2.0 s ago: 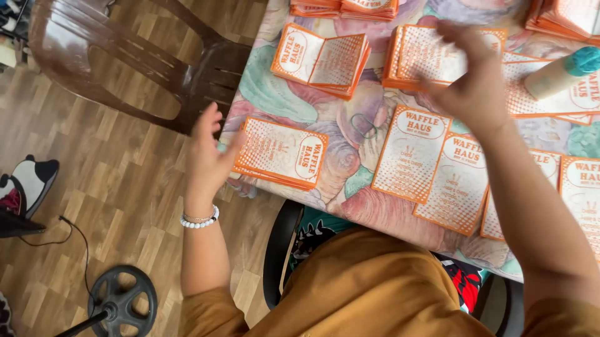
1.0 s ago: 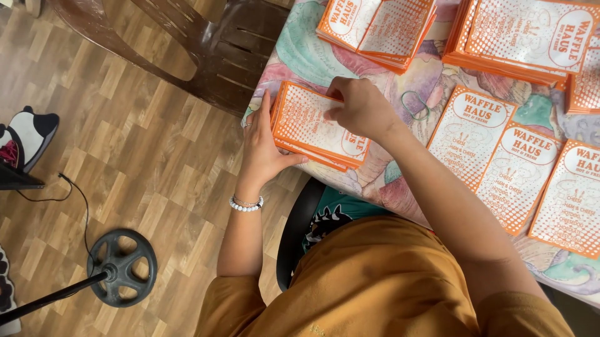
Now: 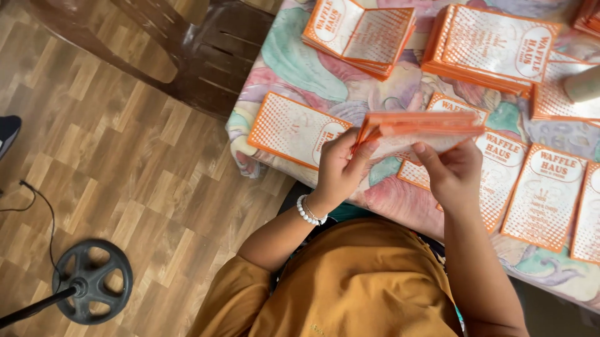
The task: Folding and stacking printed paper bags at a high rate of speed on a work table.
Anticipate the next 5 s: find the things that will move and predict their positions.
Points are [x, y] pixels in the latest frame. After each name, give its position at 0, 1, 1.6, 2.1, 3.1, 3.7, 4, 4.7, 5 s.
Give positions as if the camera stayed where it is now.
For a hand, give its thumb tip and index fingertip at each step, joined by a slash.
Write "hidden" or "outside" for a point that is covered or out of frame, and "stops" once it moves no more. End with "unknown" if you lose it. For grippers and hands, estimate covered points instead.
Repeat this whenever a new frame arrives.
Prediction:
stack of orange and white Waffle Haus paper bags: [419, 131] [430, 187] [438, 223] [414, 179] [436, 192] [430, 195] [389, 218] [351, 226] [347, 234]
orange and white Waffle Haus paper bag: hidden hidden hidden hidden hidden [487, 207] [495, 210] [479, 217] [478, 220]
left hand: [377, 140]/[376, 146] [403, 186]/[400, 187] [427, 246]/[432, 222] [398, 178]/[394, 170] [430, 200]/[428, 183] [418, 196]/[418, 182] [375, 215]/[385, 198] [333, 219]/[346, 203] [331, 226]/[344, 208]
right hand: [422, 148]/[431, 138] [422, 188]/[429, 187] [451, 218]/[452, 226] [454, 231]/[553, 195] [483, 217]/[485, 207] [493, 223]/[500, 221] [537, 209]/[543, 210] [532, 196]/[539, 195] [528, 196]/[530, 189]

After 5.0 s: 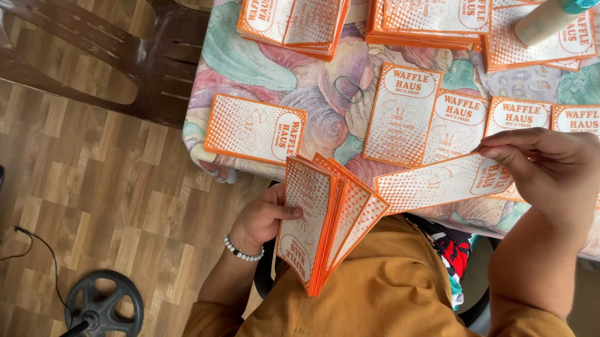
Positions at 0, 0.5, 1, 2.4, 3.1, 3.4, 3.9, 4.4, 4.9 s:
stack of orange and white Waffle Haus paper bags: [319, 220] [263, 218] [289, 206] [331, 183] [384, 154] [391, 157] [376, 173] [349, 186] [362, 182]
orange and white Waffle Haus paper bag: [442, 182] [399, 142] [374, 164] [375, 149] [455, 144] [423, 112] stops
orange and white Waffle Haus paper bag: hidden hidden hidden hidden hidden hidden [399, 160] [423, 143] [413, 141]
left hand: [300, 215]/[313, 195] [233, 180]/[247, 199] [272, 195]/[270, 190] [328, 190]/[323, 165] [366, 162]/[361, 150] [370, 164]/[367, 156] [352, 173]/[349, 173] [337, 174]/[333, 176] [348, 177]/[344, 174]
right hand: [489, 147]/[490, 140] [454, 123]/[460, 119] [418, 147]/[418, 143] [393, 145]/[396, 144] [440, 150]/[432, 157] [440, 164]/[445, 134] [418, 177]/[431, 171] [450, 135]/[468, 119] [425, 139]/[445, 136]

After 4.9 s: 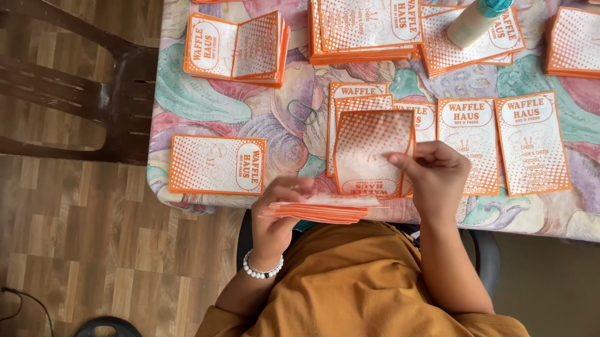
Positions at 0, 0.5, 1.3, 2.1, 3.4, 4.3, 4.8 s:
stack of orange and white Waffle Haus paper bags: [323, 209] [342, 211] [321, 244] [292, 215] [333, 197] [325, 215] [327, 202]
orange and white Waffle Haus paper bag: [373, 154] [368, 197] [480, 189] [382, 150] [367, 139] [367, 139] hidden
orange and white Waffle Haus paper bag: hidden hidden hidden hidden [365, 182] [371, 171] [378, 146]
left hand: [309, 207]/[306, 203] [317, 210]/[319, 193] [294, 228]/[304, 203] [276, 220]/[270, 207] [313, 199]/[312, 192] [304, 209]/[304, 207] [304, 202]/[301, 194]
right hand: [381, 155]/[399, 148] [414, 232]/[420, 220] [464, 219]/[447, 207] [406, 127]/[432, 97] [385, 191]/[385, 199] [397, 171]/[399, 180] [367, 202]/[366, 204]

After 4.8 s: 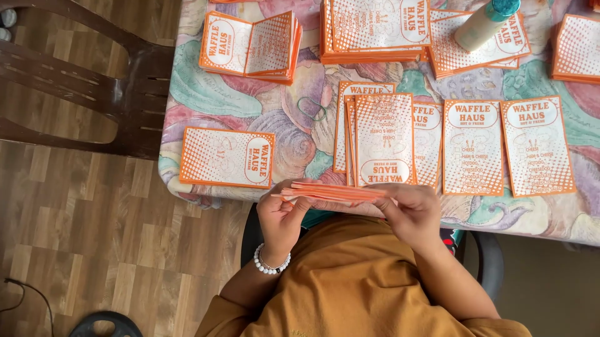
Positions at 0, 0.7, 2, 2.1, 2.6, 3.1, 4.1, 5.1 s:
stack of orange and white Waffle Haus paper bags: [334, 194] [304, 205] [333, 190] [335, 187] [331, 184] [321, 185] [323, 188] [308, 232]
orange and white Waffle Haus paper bag: hidden [389, 146] [370, 140] [370, 140] hidden hidden hidden hidden
orange and white Waffle Haus paper bag: hidden hidden hidden [367, 177] [372, 139] hidden hidden hidden
orange and white Waffle Haus paper bag: hidden hidden hidden hidden hidden [370, 152] [365, 136] [365, 136]
orange and white Waffle Haus paper bag: hidden hidden hidden hidden hidden hidden [368, 163] [390, 174]
left hand: [311, 193]/[308, 185] [294, 200]/[290, 198] [314, 191]/[311, 185] [312, 191]/[310, 185] [311, 189]/[308, 183] [305, 189]/[304, 180] [306, 189]/[304, 182] [291, 215]/[288, 213]
right hand: [373, 196]/[372, 197] [408, 131]/[414, 139] [376, 191]/[379, 198] [371, 188]/[394, 193] [374, 186]/[367, 180] [395, 136]/[397, 145] [390, 161]/[393, 169] [401, 166]/[412, 166]

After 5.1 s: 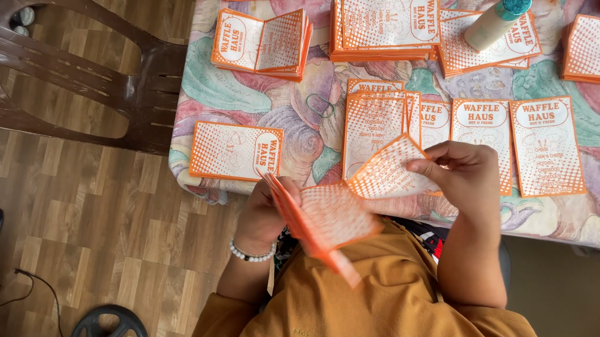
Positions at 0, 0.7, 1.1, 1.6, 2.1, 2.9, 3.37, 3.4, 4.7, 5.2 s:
stack of orange and white Waffle Haus paper bags: [314, 225] [344, 183] [334, 182] [341, 175] [336, 168] [338, 173] [341, 172] [341, 172] [337, 172] [332, 172]
orange and white Waffle Haus paper bag: [396, 171] [388, 136] hidden hidden hidden hidden hidden hidden hidden hidden
orange and white Waffle Haus paper bag: hidden [359, 165] [381, 132] [379, 132] hidden hidden hidden hidden hidden hidden
orange and white Waffle Haus paper bag: hidden hidden hidden hidden hidden hidden [363, 168] [363, 168] [379, 135] hidden
left hand: [297, 207]/[295, 206] [321, 184]/[317, 178] [319, 177]/[317, 177] [322, 175]/[319, 172] [318, 169]/[310, 161] [321, 174]/[314, 171] [317, 176]/[312, 168] [317, 176]/[312, 168] stops
right hand: [408, 163]/[418, 163] [384, 198]/[384, 194] [406, 130]/[433, 109] [386, 172]/[387, 171] [382, 175]/[376, 165] [378, 171]/[374, 146] [370, 180]/[383, 179] [371, 180]/[385, 178] [381, 168]/[381, 171] [413, 126]/[415, 128]

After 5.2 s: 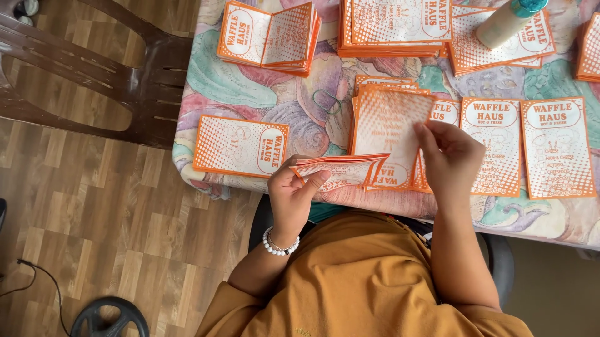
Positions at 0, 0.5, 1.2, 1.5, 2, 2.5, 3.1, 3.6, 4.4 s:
stack of orange and white Waffle Haus paper bags: [339, 170] [346, 172] [346, 180] [353, 190] [363, 196] [360, 194] [359, 242] [366, 285] [396, 253]
left hand: [327, 170]/[321, 167] [333, 171]/[325, 167] [331, 174]/[324, 162] [337, 183]/[332, 170] [349, 183]/[347, 173] [350, 172]/[348, 164] [362, 239]/[384, 216] [381, 290]/[416, 242] [371, 250]/[361, 233]
right hand: [422, 125]/[425, 127] [389, 166]/[392, 169] [389, 186]/[403, 166] [392, 203]/[404, 182] [382, 193]/[397, 170] [383, 215]/[377, 202] [372, 246]/[422, 189] [369, 289]/[528, 288] [464, 276]/[492, 192]

